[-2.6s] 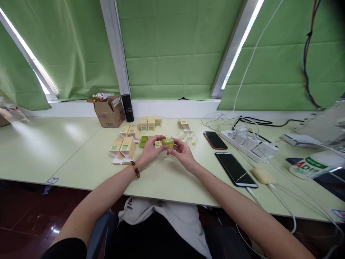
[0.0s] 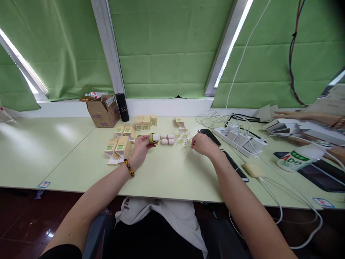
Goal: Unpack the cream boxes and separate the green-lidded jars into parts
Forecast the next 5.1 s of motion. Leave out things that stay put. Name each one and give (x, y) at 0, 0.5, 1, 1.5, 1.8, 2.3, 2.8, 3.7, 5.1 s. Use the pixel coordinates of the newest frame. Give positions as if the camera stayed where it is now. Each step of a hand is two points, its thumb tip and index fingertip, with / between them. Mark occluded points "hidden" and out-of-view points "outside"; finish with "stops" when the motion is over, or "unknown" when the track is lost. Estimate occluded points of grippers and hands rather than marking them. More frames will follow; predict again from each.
green jar lid: (151, 138) (152, 138) (153, 139) (156, 142) (159, 144) (162, 141) (162, 140) (160, 142) (159, 138)
white inner jar cup: (156, 137) (157, 137) (157, 137) (161, 140) (164, 143) (165, 144) (167, 141) (164, 143) (180, 131)
left hand: (152, 139)/(150, 138) (153, 139)/(150, 138) (154, 139)/(151, 138) (160, 142)/(157, 141) (162, 143)/(160, 143) (162, 143)/(163, 137) (164, 144)/(160, 138) (164, 146)/(165, 137) (161, 141)/(159, 134)
right hand: (195, 146)/(193, 147) (194, 148)/(192, 147) (193, 147)/(192, 142) (162, 148)/(164, 136) (163, 149)/(163, 139) (169, 146)/(163, 136) (168, 144)/(164, 137) (165, 147)/(161, 140) (187, 127)/(176, 132)

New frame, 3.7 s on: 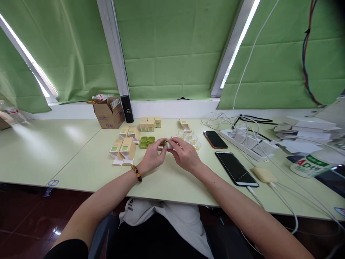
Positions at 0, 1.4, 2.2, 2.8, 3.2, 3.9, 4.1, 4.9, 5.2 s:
green jar lid: (164, 144) (164, 140) (159, 136) (160, 136) (160, 136) (166, 141) (168, 144) (172, 145) (170, 146)
white inner jar cup: (169, 145) (185, 133) (177, 142) (177, 147) (176, 148) hidden hidden hidden hidden
left hand: (169, 147)/(169, 139) (166, 143)/(163, 136) (160, 140)/(158, 131) (161, 140)/(159, 132) (161, 140)/(159, 132) (162, 140)/(169, 144) (163, 141)/(172, 149) (167, 146)/(169, 142) (167, 145)/(168, 146)
right hand: (170, 148)/(165, 142) (192, 129)/(181, 134) (174, 146)/(178, 137) (181, 149)/(176, 145) (181, 150)/(175, 145) (170, 152)/(168, 138) (168, 153)/(167, 139) (171, 150)/(169, 139) (171, 151)/(168, 139)

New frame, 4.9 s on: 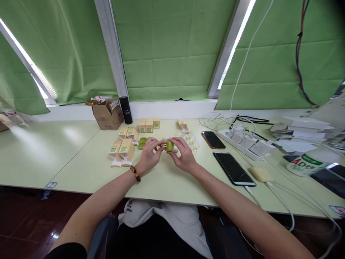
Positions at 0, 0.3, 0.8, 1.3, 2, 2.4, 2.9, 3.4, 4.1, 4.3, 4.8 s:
green jar lid: (170, 146) (168, 147) (168, 148) (168, 147) (167, 149) (167, 149) (167, 147) (158, 138) (151, 154) stops
small gold lid ornament: (165, 145) (164, 147) (164, 147) (168, 147) (168, 149) (168, 149) (168, 148) (168, 147) (159, 149) stops
left hand: (165, 147)/(167, 143) (165, 146)/(166, 146) (166, 148)/(166, 149) (169, 151)/(169, 138) (167, 154)/(169, 144) (166, 153)/(170, 144) (165, 152)/(168, 142) (158, 143)/(157, 133) (149, 157)/(150, 158) stops
right hand: (169, 151)/(167, 140) (169, 152)/(166, 140) (169, 152)/(165, 141) (174, 150)/(168, 140) (172, 148)/(168, 149) (172, 147)/(169, 149) (171, 148)/(169, 150) (171, 148)/(169, 150) (164, 150)/(162, 153) stops

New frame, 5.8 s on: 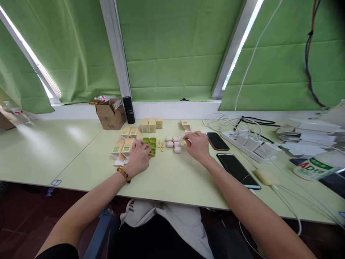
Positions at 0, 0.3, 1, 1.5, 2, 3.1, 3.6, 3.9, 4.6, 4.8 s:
cream carton with green label: (159, 124) (159, 124) (159, 124) (159, 124) (165, 126) (170, 142) (171, 142) (173, 142) (164, 140) (160, 143)
left hand: (149, 155)/(152, 155) (148, 149)/(150, 147) (158, 126)/(156, 118) (161, 128)/(160, 121) (164, 128)/(164, 123) (165, 142)/(158, 137) (163, 146)/(158, 137) (155, 139)/(159, 146) (165, 145)/(160, 135) (165, 148)/(160, 136)
right hand: (189, 140)/(184, 140) (179, 146)/(177, 147) (165, 164)/(167, 165) (165, 164)/(167, 165) (165, 164)/(166, 165) (165, 151)/(173, 138) (178, 141)/(175, 136) (178, 141)/(176, 136) (170, 147)/(174, 137) (173, 145)/(174, 137)

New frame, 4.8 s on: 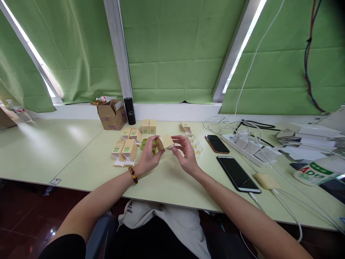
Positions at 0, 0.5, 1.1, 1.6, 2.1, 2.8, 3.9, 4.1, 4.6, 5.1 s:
cream carton with green label: (160, 144) (168, 147) (167, 147) (168, 148) (170, 147) (167, 144) (164, 138) (159, 136) (157, 134) (165, 144)
green-lidded clear jar: hidden hidden hidden hidden hidden hidden (178, 143) (170, 152) (166, 164) (167, 164)
left hand: (165, 149)/(160, 137) (163, 152)/(169, 145) (163, 153)/(170, 145) (165, 155)/(170, 143) (165, 155)/(170, 144) (162, 151)/(165, 136) (155, 145)/(161, 133) (151, 143)/(153, 131) (152, 138)/(148, 129) (160, 142)/(161, 135)
right hand: (172, 147)/(174, 138) (171, 151)/(172, 138) (168, 153)/(171, 138) (171, 151)/(172, 138) (184, 144)/(179, 137) (179, 146)/(175, 143) (183, 137)/(185, 140) (173, 146)/(175, 148) (166, 158)/(166, 157) (170, 147)/(164, 146)

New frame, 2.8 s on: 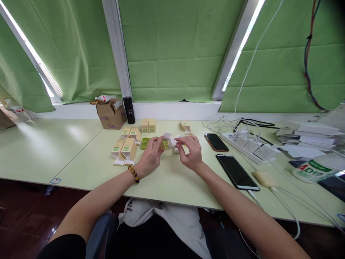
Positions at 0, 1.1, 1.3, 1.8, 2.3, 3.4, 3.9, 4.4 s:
cream carton with green label: (167, 143) (163, 137) (158, 135) (156, 133) (164, 142) (168, 138) stops
green-lidded clear jar: hidden (177, 142) (170, 151) (166, 162) stops
left hand: (161, 150)/(164, 135) (155, 144)/(160, 132) (150, 141)/(152, 129) (152, 137)/(148, 128) (159, 141)/(161, 134) (164, 149)/(160, 135) (164, 151)/(161, 135) (165, 151)/(162, 137)
right hand: (178, 145)/(174, 141) (183, 136)/(184, 138) (172, 144)/(174, 147) (166, 156)/(165, 156) (169, 146)/(164, 145) (170, 143)/(168, 142) (169, 144)/(169, 142) (172, 142)/(171, 142)

